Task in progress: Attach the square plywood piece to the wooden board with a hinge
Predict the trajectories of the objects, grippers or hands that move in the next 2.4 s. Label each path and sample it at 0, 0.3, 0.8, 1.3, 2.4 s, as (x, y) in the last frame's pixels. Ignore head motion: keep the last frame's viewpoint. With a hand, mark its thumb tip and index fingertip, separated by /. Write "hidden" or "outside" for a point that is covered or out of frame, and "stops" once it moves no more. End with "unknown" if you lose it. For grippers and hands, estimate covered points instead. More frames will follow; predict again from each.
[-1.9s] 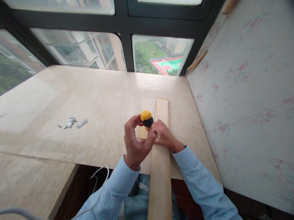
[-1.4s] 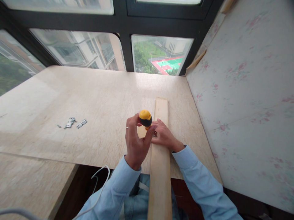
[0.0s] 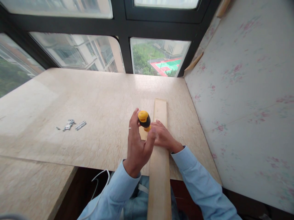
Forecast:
left hand: (152, 129)/(141, 112) (153, 126)/(146, 119) (149, 128)/(144, 116) (150, 125)/(139, 112) (149, 125)/(139, 111)

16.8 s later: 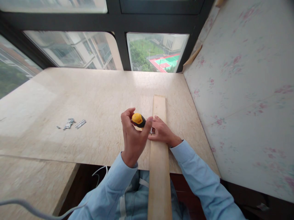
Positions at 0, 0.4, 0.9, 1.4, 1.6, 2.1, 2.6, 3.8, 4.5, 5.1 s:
yellow and black screwdriver: (140, 122) (142, 118) (141, 121) (141, 122) (140, 121) (140, 122) (137, 123) (139, 120) (141, 119) (116, 124)
square plywood piece with hinge: (139, 129) (139, 130) (139, 129) (138, 129) (138, 129) (141, 131) (146, 133) (139, 129) (139, 129) (142, 130)
left hand: (151, 119)/(135, 110) (149, 122)/(138, 112) (151, 121)/(135, 109) (152, 126)/(139, 104) (151, 120)/(137, 107) (151, 123)/(134, 104) (147, 123)/(135, 106) (151, 121)/(130, 108) (151, 121)/(142, 109) (127, 121)/(120, 113)

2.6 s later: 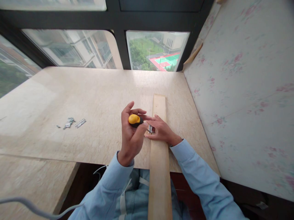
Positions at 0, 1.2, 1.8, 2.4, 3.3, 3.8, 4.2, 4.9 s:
yellow and black screwdriver: (137, 122) (139, 119) (141, 118) (115, 123) (119, 131) (119, 129) (117, 127) (117, 125)
square plywood piece with hinge: (146, 132) (139, 128) (139, 129) (142, 129) (142, 129) (150, 127) (157, 126) (146, 127)
left hand: (147, 123)/(135, 105) (151, 120)/(130, 107) (151, 120)/(142, 108) (127, 120)/(119, 112) (123, 134)/(121, 126) (118, 134)/(118, 125) (118, 132)/(117, 123) (119, 130)/(116, 121)

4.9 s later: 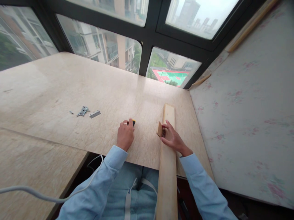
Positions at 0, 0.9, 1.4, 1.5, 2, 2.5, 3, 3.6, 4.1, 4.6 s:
yellow and black screwdriver: (132, 123) (131, 124) (124, 132) stops
left hand: (132, 128)/(131, 119) (131, 128)/(129, 119) (144, 129)/(146, 123) (149, 131)/(154, 126) (156, 132)/(159, 132) (156, 132)/(157, 131) (157, 132)/(158, 133) (156, 132)/(158, 133) (156, 132)/(157, 132) (154, 132)/(157, 130)

